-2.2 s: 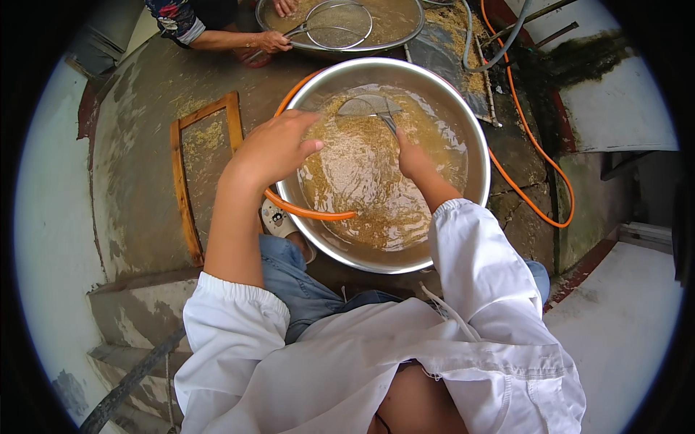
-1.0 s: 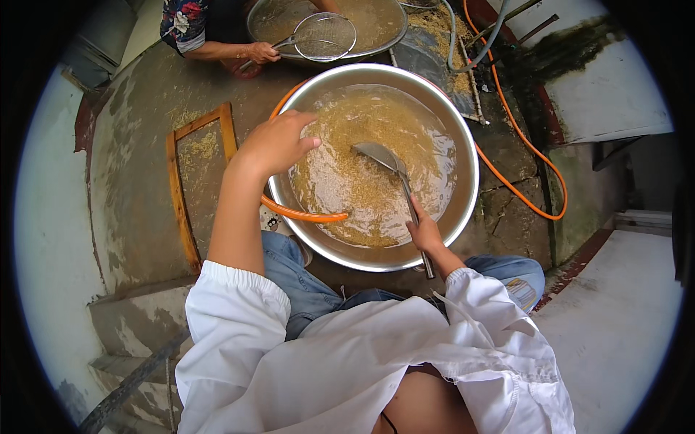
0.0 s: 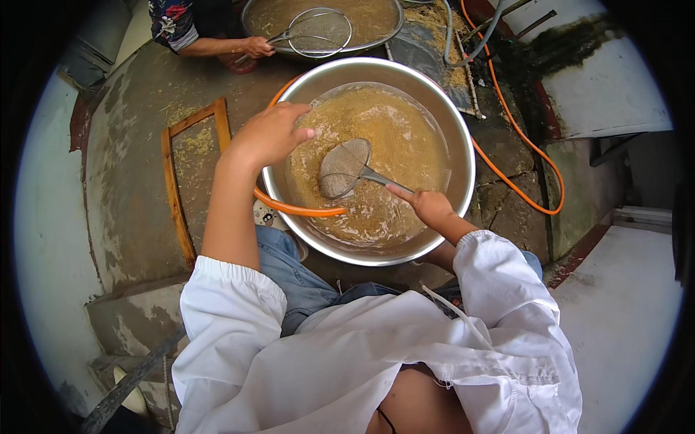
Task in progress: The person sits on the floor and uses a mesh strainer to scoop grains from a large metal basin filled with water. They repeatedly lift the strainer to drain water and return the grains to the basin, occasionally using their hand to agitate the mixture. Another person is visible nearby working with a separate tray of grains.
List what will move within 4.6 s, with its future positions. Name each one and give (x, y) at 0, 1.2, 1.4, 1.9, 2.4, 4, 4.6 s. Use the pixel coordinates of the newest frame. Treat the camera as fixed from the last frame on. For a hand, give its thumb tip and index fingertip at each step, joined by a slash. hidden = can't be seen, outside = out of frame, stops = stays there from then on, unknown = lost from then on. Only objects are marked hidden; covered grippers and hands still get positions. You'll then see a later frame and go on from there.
long-handled mesh strainer: (344, 168) (354, 131) (353, 120) (347, 166) (406, 137) (383, 166) (382, 166)
metal mesh bucket: hidden hidden hidden (139, 211) (139, 211) (172, 231) (164, 234)
left hand: (309, 132)/(305, 107) (305, 131)/(302, 107) (307, 131)/(303, 106) (311, 130)/(307, 105) (306, 123)/(304, 97) (195, 255)/(207, 248) (193, 256)/(200, 249)
right hand: (421, 201)/(392, 186) (404, 192)/(400, 162) (394, 182)/(387, 152) (398, 240)/(400, 205) (418, 211)/(432, 188) (411, 206)/(412, 219) (412, 208)/(413, 221)

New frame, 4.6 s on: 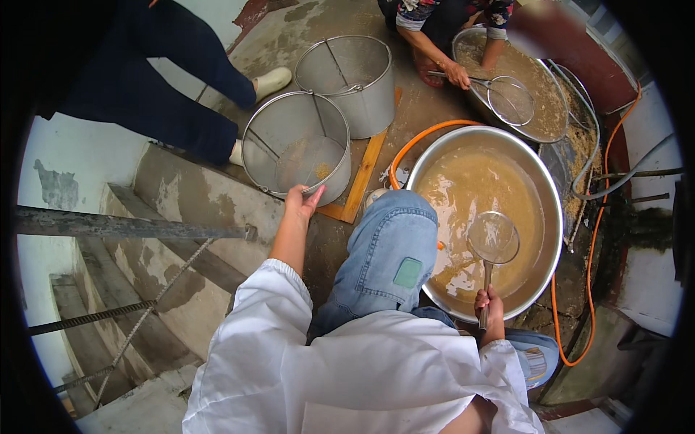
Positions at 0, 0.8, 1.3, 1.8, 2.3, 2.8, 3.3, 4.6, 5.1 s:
long-handled mesh strainer: (493, 238) (494, 238) (494, 236) (494, 235) (495, 236) (492, 237) (521, 223) (515, 233) (507, 209)
metal mesh bucket: (298, 150) (316, 149) stops
metal mesh bucket: (347, 81) (347, 81) (350, 80) (348, 67) (352, 75) stops
left hand: (305, 186)/(311, 186) (327, 177)/(331, 185) (370, 101)/(369, 90) (357, 86)/(359, 78) (353, 97)/(355, 91) (352, 73)/(344, 57) (529, 160)/(534, 139) (507, 157)/(508, 146) (495, 154)/(497, 152)
right hand: (491, 283)/(486, 294) (493, 287)/(488, 296) (487, 293)/(483, 297) (484, 293)/(482, 294) (483, 292)/(481, 293) (477, 292)/(477, 291) (500, 288)/(514, 283) (499, 263)/(488, 269) (491, 244)/(483, 252)

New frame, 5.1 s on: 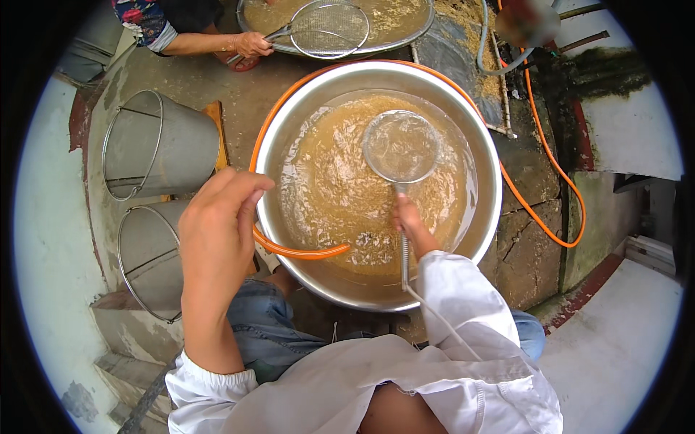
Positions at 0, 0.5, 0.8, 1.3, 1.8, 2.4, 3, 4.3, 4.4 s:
long-handled mesh strainer: (401, 148) (369, 160) (410, 153) (466, 150) (377, 165) (371, 150) (377, 147) (124, 111) (120, 108)
left hand: (259, 193)/(261, 185) (274, 206)/(279, 180) (273, 217)/(277, 187) (275, 228)/(275, 196) (271, 232)/(268, 199) (290, 242)/(282, 228) (252, 217)/(266, 203) (164, 315)/(139, 306) (138, 313)/(111, 311)
right hand: (403, 199)/(399, 212) (387, 210)/(384, 223) (413, 204)/(409, 216) (466, 213)/(472, 217) (378, 211)/(378, 218) (383, 218)/(383, 226) (387, 222)/(386, 232) (167, 149)/(176, 155) (160, 144)/(168, 141)

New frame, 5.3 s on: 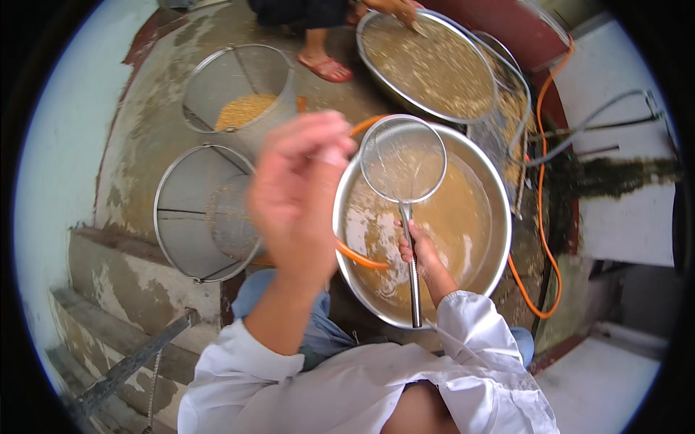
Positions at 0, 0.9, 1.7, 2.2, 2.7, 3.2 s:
long-handled mesh strainer: (403, 159) (404, 220) (414, 206) (401, 225) (462, 228) (405, 198)
left hand: (341, 154)/(346, 133) (416, 153)/(411, 127) (435, 159)/(433, 137) (427, 158)/(426, 137) (411, 165)/(414, 143) (395, 158)/(397, 141)
right hand: (414, 225)/(401, 226) (414, 264)/(406, 273) (420, 252)/(413, 263) (417, 266)/(413, 273) (451, 266)/(454, 271) (405, 243)/(400, 252)

